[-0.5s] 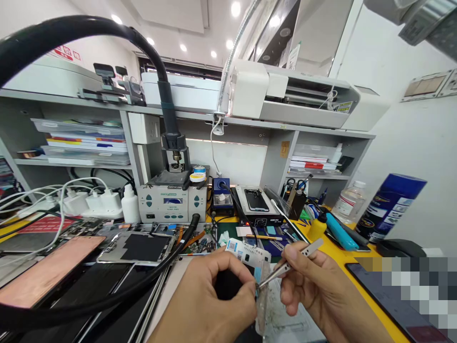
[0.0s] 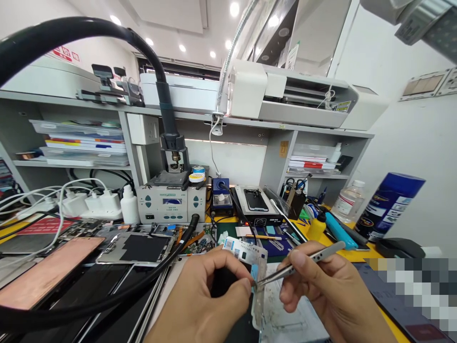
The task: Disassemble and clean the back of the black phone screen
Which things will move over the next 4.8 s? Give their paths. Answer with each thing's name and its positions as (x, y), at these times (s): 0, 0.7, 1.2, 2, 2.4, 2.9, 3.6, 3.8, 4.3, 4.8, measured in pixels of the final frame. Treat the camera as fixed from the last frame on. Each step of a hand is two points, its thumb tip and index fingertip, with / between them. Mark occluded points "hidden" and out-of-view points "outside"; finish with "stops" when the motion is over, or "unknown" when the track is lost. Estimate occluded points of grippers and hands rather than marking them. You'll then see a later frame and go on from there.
metal tweezers: (300, 264) (304, 266) (307, 265) (307, 263) (301, 264) (298, 262) (291, 266) (289, 266) (296, 265) (306, 268)
black phone screen with white backing film: (236, 289) (237, 287) (237, 289) (237, 291) (240, 294) (238, 293) (241, 299) (240, 298) stops
left hand: (253, 278)/(253, 293) (255, 280)/(254, 283) (256, 283)/(254, 289) (256, 284)/(254, 295) (256, 288)/(254, 299) (254, 289)/(257, 298) (252, 299)/(253, 303) (253, 300)/(254, 302) (252, 293)/(251, 300) (258, 292)/(254, 303)
right hand: (290, 251)/(290, 266) (289, 255)/(288, 272) (293, 251)/(292, 267) (293, 252)/(292, 268) (288, 251)/(291, 270) (288, 248)/(289, 268) (281, 248)/(288, 271) (278, 248)/(286, 268) (291, 248)/(293, 266) (294, 255)/(295, 271)

